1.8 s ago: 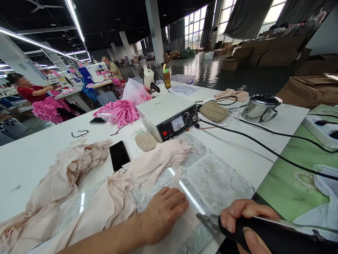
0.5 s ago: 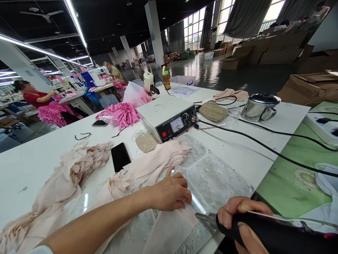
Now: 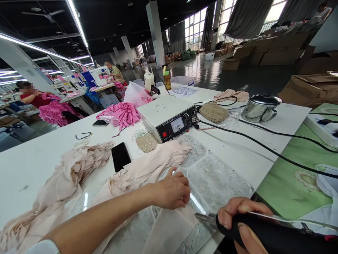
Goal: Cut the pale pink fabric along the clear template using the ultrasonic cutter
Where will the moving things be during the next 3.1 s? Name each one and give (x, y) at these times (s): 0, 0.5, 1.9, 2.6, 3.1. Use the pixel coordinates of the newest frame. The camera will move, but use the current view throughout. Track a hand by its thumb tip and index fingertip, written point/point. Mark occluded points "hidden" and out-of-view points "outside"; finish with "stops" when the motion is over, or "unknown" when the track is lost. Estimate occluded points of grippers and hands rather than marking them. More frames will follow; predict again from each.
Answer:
black handheld ultrasonic cutter: (275, 234) (274, 234) (254, 218) (268, 227) (278, 234)
left hand: (183, 205)/(183, 206) (182, 199)/(181, 204) (181, 199)/(181, 205) (181, 199)/(182, 202) (185, 205)/(184, 212)
right hand: (238, 213)/(243, 212) (238, 214)/(243, 213) (227, 205)/(233, 202) unknown

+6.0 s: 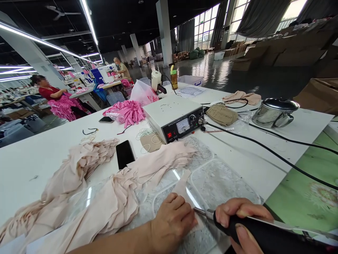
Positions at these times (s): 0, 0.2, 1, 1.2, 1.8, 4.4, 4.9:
black handheld ultrasonic cutter: (272, 236) (288, 247) (269, 233) (271, 232) (270, 229) (282, 252) outside
pale pink fabric piece: (182, 201) (185, 208) (168, 238) (170, 237) (170, 232) (169, 235) (167, 236)
left hand: (198, 215)/(191, 220) (195, 232)/(189, 230) (183, 211)/(191, 214) (187, 213)/(190, 212) (187, 210)/(189, 211) (185, 209)/(185, 215) (185, 210)/(185, 214)
right hand: (235, 216)/(244, 215) (258, 228)/(256, 218) (252, 224)/(244, 207) (253, 223)/(246, 208) (254, 221)/(247, 206) (264, 246)/(250, 224) (267, 251)/(253, 227)

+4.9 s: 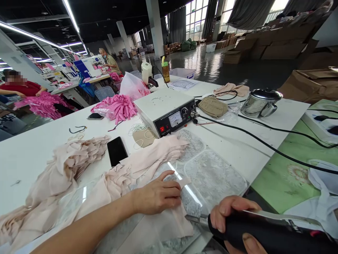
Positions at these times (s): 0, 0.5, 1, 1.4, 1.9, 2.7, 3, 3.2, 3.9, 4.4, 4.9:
black handheld ultrasonic cutter: (269, 232) (250, 216) (245, 213) (241, 213) (252, 215) (249, 206) (254, 206) (268, 230) (261, 206) (255, 199) (239, 196)
pale pink fabric piece: (161, 226) (161, 226) (162, 225) (162, 225) (161, 227) (179, 224) (165, 231) (163, 231) (164, 224) stops
left hand: (178, 200)/(178, 204) (178, 201)/(178, 205) (176, 200)/(178, 206) (177, 202)/(177, 206) (174, 203)/(178, 207) (175, 227)/(179, 223) (179, 207)/(180, 207) (179, 210)/(180, 206) (181, 212)/(185, 199) (179, 213)/(177, 204) (181, 216)/(174, 209)
right hand: (251, 229)/(239, 209) (234, 212)/(228, 200) (231, 213)/(226, 199) (227, 211)/(222, 200) (234, 209)/(231, 200) (230, 194)/(230, 185) (232, 192)/(231, 184) (256, 224)/(241, 208) (233, 188)/(232, 180) (229, 184)/(229, 176) (229, 188)/(228, 178)

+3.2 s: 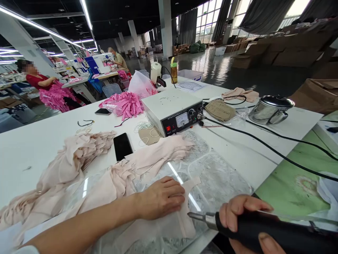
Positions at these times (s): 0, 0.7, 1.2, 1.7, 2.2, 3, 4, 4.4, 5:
black handheld ultrasonic cutter: (275, 232) (268, 209) (262, 202) (245, 198) (254, 200) (258, 199) (257, 202) (264, 214) (260, 213)
pale pink fabric piece: (165, 226) (167, 220) (165, 220) (164, 221) (165, 221) (166, 219) (166, 219) (164, 219) (164, 221)
left hand: (182, 208)/(183, 204) (184, 210)/(188, 198) (181, 211)/(180, 202) (183, 214)/(176, 207) (183, 214)/(178, 205) (183, 212)/(179, 204) (182, 211)/(179, 205) (182, 211)/(178, 204) (183, 211)/(180, 205)
right hand: (262, 225)/(247, 209) (239, 189)/(238, 182) (236, 186)/(236, 179) (234, 190)/(234, 181) (233, 187)/(234, 179) (235, 184)/(235, 176) (232, 189)/(232, 186) (246, 203)/(238, 196) (242, 202)/(235, 196)

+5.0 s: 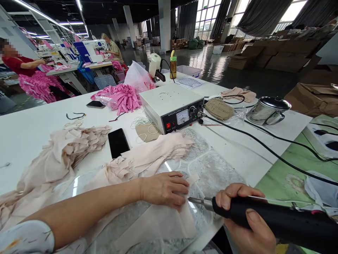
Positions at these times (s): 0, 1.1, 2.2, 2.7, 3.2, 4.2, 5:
black handheld ultrasonic cutter: (272, 217) (277, 220) (268, 210) (269, 209) (268, 206) (258, 215) (258, 215)
left hand: (184, 210)/(181, 204) (182, 212)/(180, 202) (182, 211)/(184, 208) stops
right hand: (252, 205)/(243, 198) (258, 207)/(245, 200) (249, 197)/(244, 189) (249, 194)/(244, 187) (249, 194)/(246, 187) (257, 215)/(246, 206) (255, 214)/(244, 205)

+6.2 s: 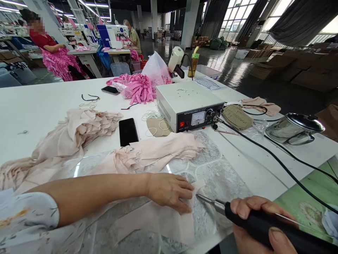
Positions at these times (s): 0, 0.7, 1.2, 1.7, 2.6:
black handheld ultrasonic cutter: (277, 229) (273, 231) (277, 236) (278, 240) outside
pale pink fabric piece: (164, 218) (164, 218) (163, 219) (164, 219) (170, 233)
left hand: (181, 213)/(188, 210) (182, 213)/(186, 211) (182, 211)/(186, 211) (182, 213)/(186, 212) (179, 234)/(191, 214)
right hand: (273, 220)/(264, 212) (268, 223)/(258, 216) (270, 227)/(258, 217) (275, 234)/(261, 223) outside/(297, 248)

